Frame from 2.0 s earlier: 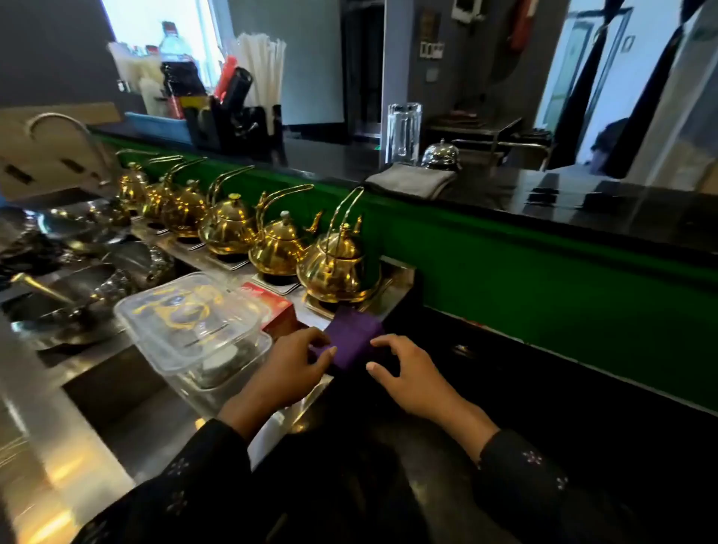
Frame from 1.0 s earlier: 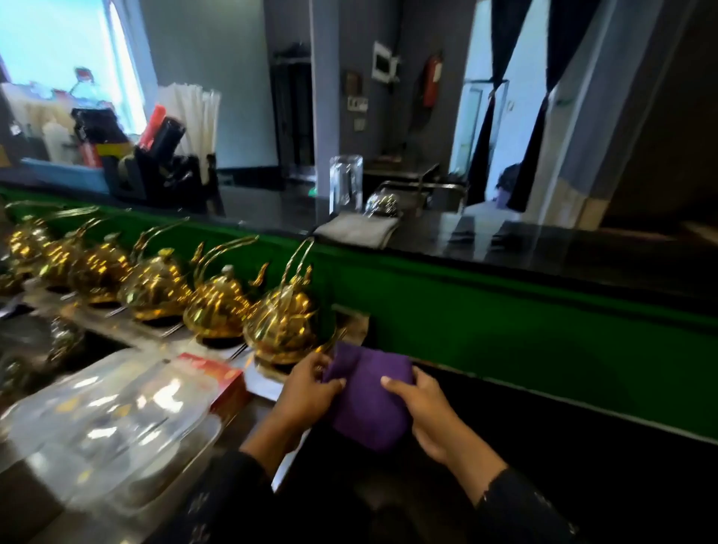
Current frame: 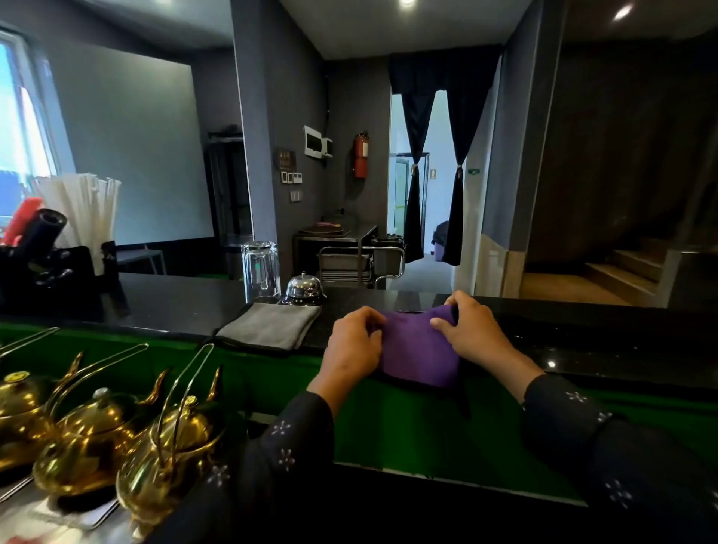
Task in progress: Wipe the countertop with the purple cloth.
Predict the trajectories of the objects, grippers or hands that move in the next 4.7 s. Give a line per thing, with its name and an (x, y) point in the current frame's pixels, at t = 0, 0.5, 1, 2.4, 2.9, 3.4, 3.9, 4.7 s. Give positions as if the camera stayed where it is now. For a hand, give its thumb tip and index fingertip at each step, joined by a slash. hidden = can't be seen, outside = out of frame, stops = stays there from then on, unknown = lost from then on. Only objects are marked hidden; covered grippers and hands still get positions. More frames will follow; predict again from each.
purple cloth: (418, 347) (398, 341) (378, 322) (395, 297) (371, 328) (357, 336) (389, 340) (424, 335)
left hand: (377, 331)/(387, 325) (320, 317)/(323, 310) (314, 316)/(315, 299) (321, 313)/(321, 298) (323, 307)/(320, 302) (322, 307)/(319, 302) (327, 311)/(319, 301) (339, 312)/(339, 293)
right hand: (429, 319)/(441, 309) (362, 333)/(363, 318) (346, 316)/(351, 304) (364, 291)/(373, 287) (342, 331)/(339, 315) (320, 334)/(325, 314) (355, 336)/(356, 315) (387, 332)/(391, 316)

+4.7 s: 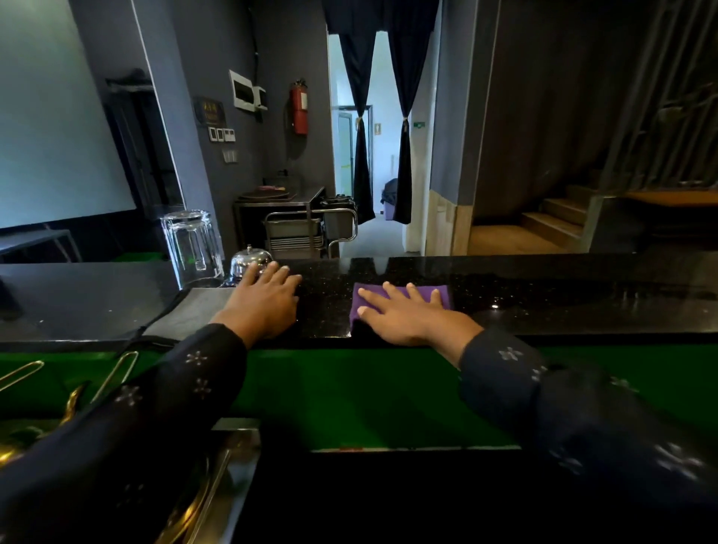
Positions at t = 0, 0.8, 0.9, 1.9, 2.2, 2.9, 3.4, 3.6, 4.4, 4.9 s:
purple cloth: (401, 307) (405, 282) (387, 275) (420, 264) (395, 303) (403, 294) (393, 312) (377, 284) (384, 282) (345, 284)
left hand: (299, 291)/(296, 267) (331, 297)/(326, 280) (330, 298)/(324, 280) (330, 294)/(318, 280) (326, 292)/(324, 279) (328, 290)/(319, 281) (329, 294)/(322, 282) (325, 293)/(318, 283) (264, 292)/(257, 281) (262, 291)/(256, 280)
right hand: (359, 309)/(361, 289) (366, 282)/(370, 269) (348, 277)/(357, 263) (382, 260)/(393, 252) (364, 313)/(355, 291) (368, 298)/(365, 279) (353, 318)/(351, 292) (335, 286)/(346, 270) (341, 282)/(353, 268) (301, 286)/(313, 271)

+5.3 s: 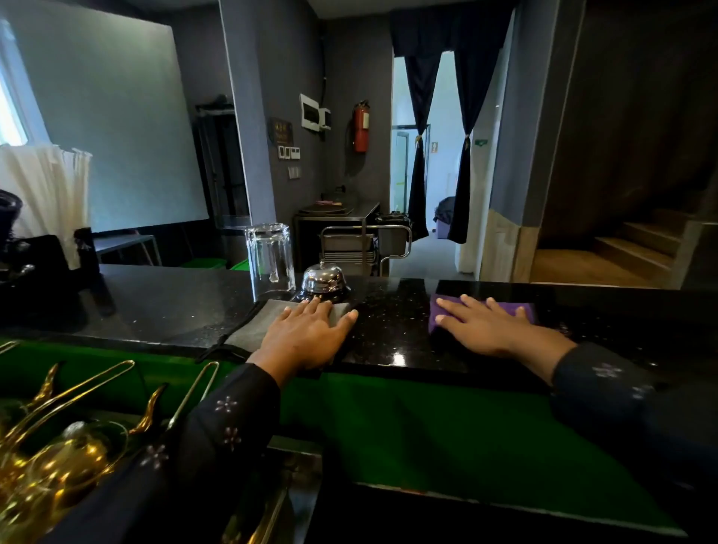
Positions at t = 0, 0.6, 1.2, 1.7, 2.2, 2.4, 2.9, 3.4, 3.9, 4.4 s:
purple cloth: (482, 317) (516, 311) (547, 317) (570, 308) (562, 292) (575, 302) (588, 304) (614, 346) (562, 353) outside
left hand: (356, 313)/(332, 301) (442, 320)/(418, 301) (447, 321)/(422, 304) (498, 317)/(471, 300) (483, 317)/(456, 297) (486, 318)/(459, 298) (483, 317)/(456, 298) (482, 317)/(455, 299) (484, 287)/(473, 279) (486, 334)/(464, 316)
right hand: (436, 315)/(440, 297) (471, 309)/(476, 292) (504, 317)/(501, 299) (529, 307)/(525, 290) (527, 288)/(525, 276) (537, 300)/(531, 283) (546, 302)/(543, 285) (576, 349)/(552, 319) (512, 352)/(505, 321) (673, 373)/(635, 345)

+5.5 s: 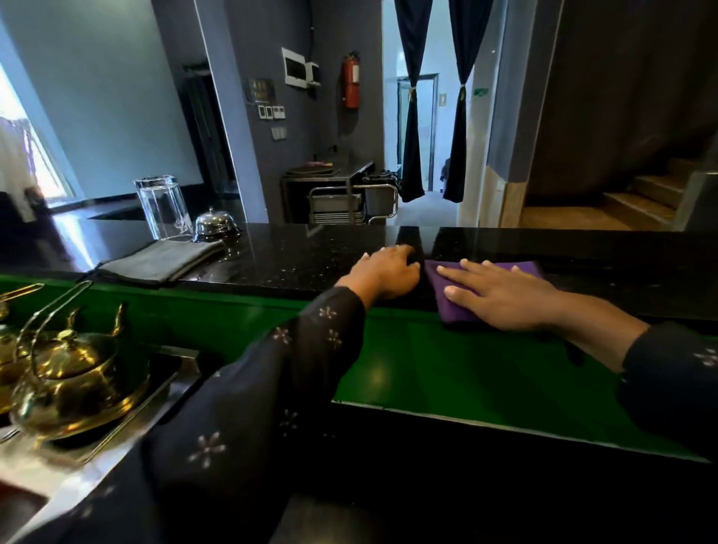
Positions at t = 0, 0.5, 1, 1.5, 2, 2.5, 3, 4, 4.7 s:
purple cloth: (486, 290) (482, 266) (457, 251) (510, 230) (499, 280) (577, 265) (535, 258) (541, 294) (610, 269)
left hand: (418, 265)/(411, 255) (413, 262)/(402, 247) (414, 260)/(405, 245) (413, 261)/(405, 246) (417, 261)/(405, 247) (418, 261)/(405, 248) (431, 264)/(412, 247) (431, 264)/(411, 247) (476, 268)/(435, 249)
right hand: (444, 288)/(438, 265) (450, 269)/(441, 252) (419, 253)/(421, 238) (468, 227)/(474, 221) (458, 282)/(448, 259) (527, 261)/(530, 246) (493, 257)/(491, 242) (485, 287)/(487, 264) (554, 262)/(558, 248)

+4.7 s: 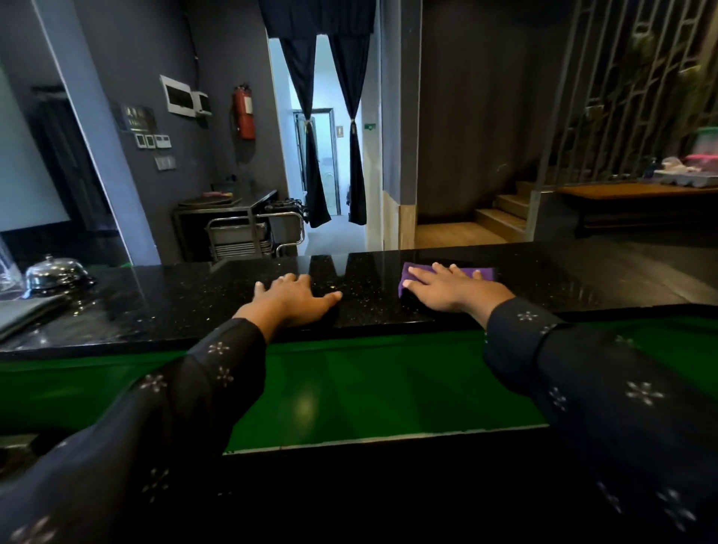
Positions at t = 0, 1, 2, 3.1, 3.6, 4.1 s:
purple cloth: (448, 280) (442, 250) (418, 278) (490, 267) (545, 248) (523, 278)
left hand: (340, 292)/(307, 278) (342, 286)/(327, 275) (351, 289)/(325, 274) (390, 279)/(365, 267) (436, 280)/(405, 265) (433, 280)/(403, 265)
right hand: (404, 279)/(411, 266) (409, 251)/(412, 244) (378, 284)/(380, 267) (459, 269)/(453, 257) (509, 248)/(514, 241) (497, 281)/(483, 265)

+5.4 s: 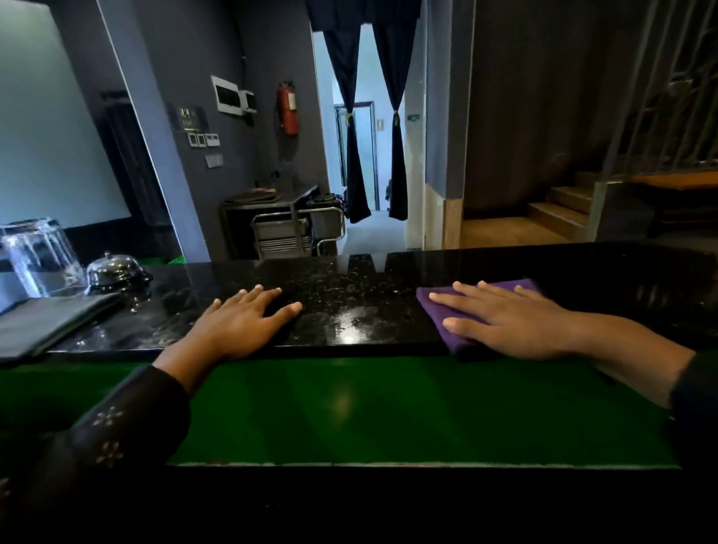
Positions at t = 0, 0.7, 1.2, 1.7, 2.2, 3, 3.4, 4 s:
purple cloth: (482, 313) (410, 281) (374, 299) (290, 296) (265, 313) (275, 293) (286, 306) (227, 272)
left hand: (297, 306)/(280, 286) (298, 304)/(282, 284) (234, 300)/(235, 280) (215, 308)/(212, 289) (232, 360)/(254, 308) (239, 251)/(242, 253) (262, 267)/(258, 257) (271, 266)/(261, 258)
right hand: (447, 320)/(433, 291) (378, 285)/(374, 268) (344, 307)/(344, 287) (233, 306)/(258, 283) (263, 359)/(267, 305) (295, 265)/(302, 259) (306, 283)/(305, 273) (337, 282)/(343, 269)

